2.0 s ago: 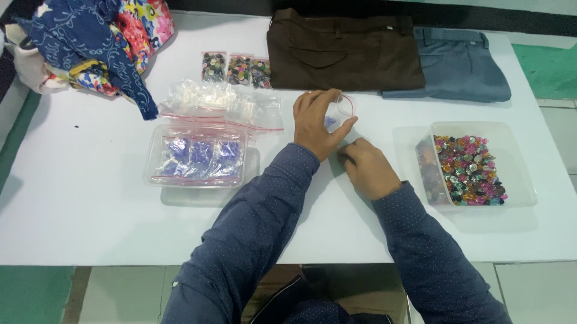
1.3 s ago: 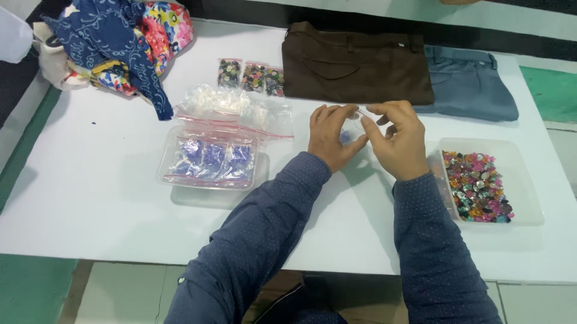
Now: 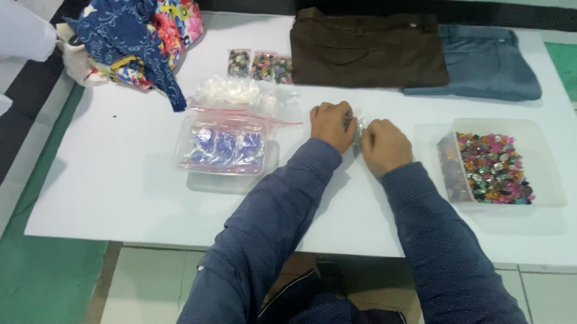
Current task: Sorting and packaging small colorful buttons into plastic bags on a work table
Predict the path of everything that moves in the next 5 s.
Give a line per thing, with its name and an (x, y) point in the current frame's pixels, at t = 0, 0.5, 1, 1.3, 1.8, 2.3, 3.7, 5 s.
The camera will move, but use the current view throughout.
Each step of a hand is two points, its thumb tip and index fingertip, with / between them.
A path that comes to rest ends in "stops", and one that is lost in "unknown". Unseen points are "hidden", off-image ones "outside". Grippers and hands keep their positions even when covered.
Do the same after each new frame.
small zip bag of purple buttons: (357, 137) (361, 128) (356, 132) (325, 139) (245, 148) (242, 139) (249, 144) (249, 144)
left hand: (354, 121)/(349, 119) (358, 117)/(354, 110) (346, 121)/(344, 97) (316, 122)/(315, 100) (241, 127)/(245, 114) (238, 149)/(236, 153) (362, 137)/(355, 109) (363, 141)/(354, 117)
right hand: (367, 131)/(372, 137) (367, 133)/(369, 132) (362, 131)/(362, 127) (330, 142)/(330, 141) (255, 151)/(262, 126) (234, 120)/(227, 99) (369, 134)/(391, 109) (374, 179)/(385, 151)

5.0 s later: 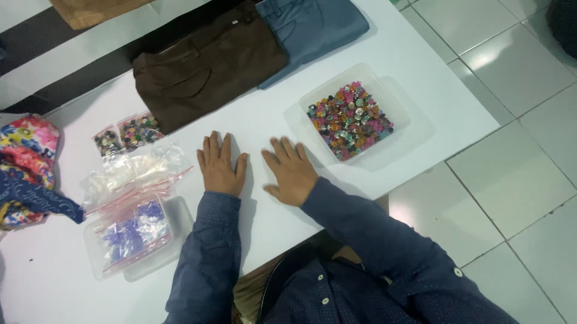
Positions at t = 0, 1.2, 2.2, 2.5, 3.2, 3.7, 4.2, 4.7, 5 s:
left hand: (245, 155)/(228, 137) (325, 115)/(332, 106) (307, 119)/(314, 104) (304, 120)/(313, 107) (307, 118)/(313, 109) (308, 118)/(316, 111) (331, 122)/(340, 109) (334, 124)/(335, 126) (335, 101)/(348, 90)
right hand: (265, 186)/(265, 154) (363, 122)/(353, 106) (343, 121)/(345, 119) (323, 119)/(318, 112) (329, 136)/(324, 122) (346, 122)/(348, 111) (365, 130)/(366, 129) (366, 137)/(365, 140) (364, 131)/(359, 128)

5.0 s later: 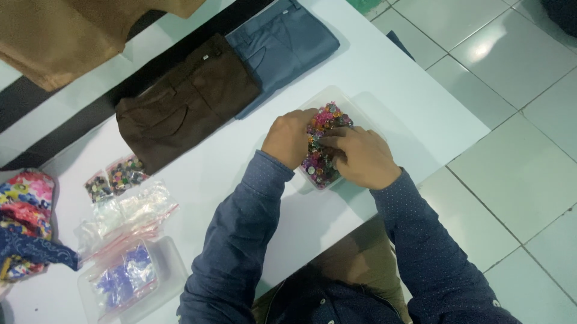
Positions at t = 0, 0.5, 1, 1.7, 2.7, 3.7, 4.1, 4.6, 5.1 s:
left hand: (303, 126)/(316, 113) (300, 136)/(310, 123) (301, 140)/(310, 127) (306, 141)/(310, 136) (302, 139)/(311, 124) (303, 152)/(301, 150) (303, 146)/(303, 149) (304, 146)/(301, 151) (310, 131)/(311, 134)
right hand: (332, 157)/(329, 153) (321, 165)/(326, 168) (332, 149)/(327, 141) (334, 155)/(335, 152) (332, 151)/(324, 137) (331, 155)/(321, 145) (331, 151)/(327, 150) (332, 153)/(321, 140) (332, 145)/(322, 118)

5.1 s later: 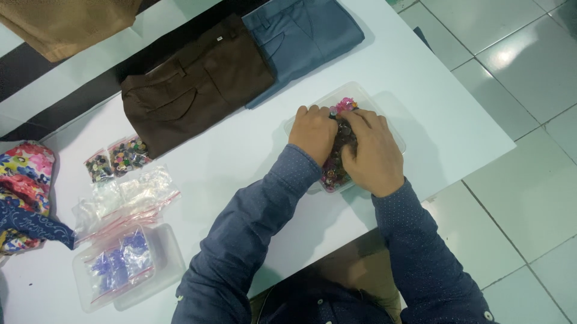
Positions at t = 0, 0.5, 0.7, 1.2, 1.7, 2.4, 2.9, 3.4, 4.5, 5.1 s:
left hand: (326, 127)/(327, 131) (327, 131)/(328, 135) (315, 123)/(322, 122) (307, 124)/(318, 114) (293, 130)/(305, 114) (322, 130)/(325, 121) (317, 129)/(322, 122) (316, 131)/(321, 119) (318, 133)/(324, 123) (318, 134)/(325, 124)
right hand: (350, 146)/(343, 116) (357, 140)/(346, 113) (358, 135)/(344, 115) (352, 137)/(344, 131) (340, 125)/(339, 121) (331, 128)/(322, 112) (339, 169)/(329, 170) (355, 148)/(355, 137) (351, 127)/(344, 112) (348, 138)/(343, 129)

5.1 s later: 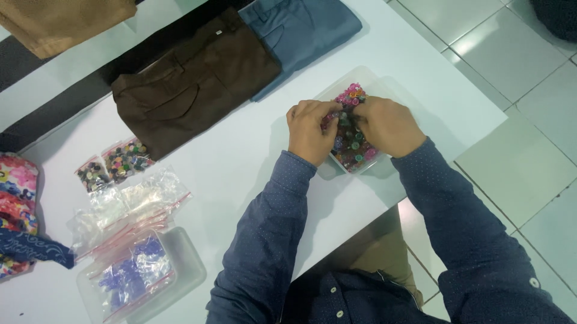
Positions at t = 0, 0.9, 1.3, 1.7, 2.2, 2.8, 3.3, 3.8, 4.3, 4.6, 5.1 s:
few small purple buttons: hidden hidden hidden hidden hidden hidden hidden hidden (327, 119) (295, 133) (226, 173)
left hand: (334, 119)/(341, 109) (333, 120)/(341, 108) (333, 120)/(340, 108) (336, 121)/(340, 110) (334, 123)/(340, 111) (331, 125)/(341, 114) (334, 127)/(340, 119) (334, 123)/(339, 112) (322, 124)/(324, 119) (295, 137)/(295, 131) (231, 171)/(230, 163)
right hand: (362, 121)/(356, 113) (371, 120)/(368, 110) (361, 130)/(360, 117) (366, 112)/(362, 106) (366, 122)/(361, 106) (370, 109)/(360, 96) (359, 127)/(355, 118) (353, 118)/(344, 108) (332, 120)/(320, 112) (299, 134)/(288, 126) (235, 165)/(227, 159)

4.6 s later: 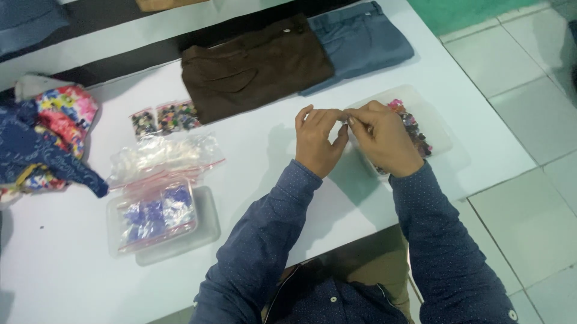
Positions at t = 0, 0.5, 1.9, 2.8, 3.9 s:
few small purple buttons: (346, 121) (267, 148) (275, 145) (283, 142) (283, 142)
left hand: (342, 127)/(346, 119) (269, 150)/(271, 142) (276, 149)/(272, 132) (351, 148)/(362, 145) (372, 116)/(391, 116)
right hand: (351, 120)/(343, 113) (279, 141)/(274, 134) (282, 146)/(279, 137) (417, 150)/(414, 137) (415, 146)/(410, 143)

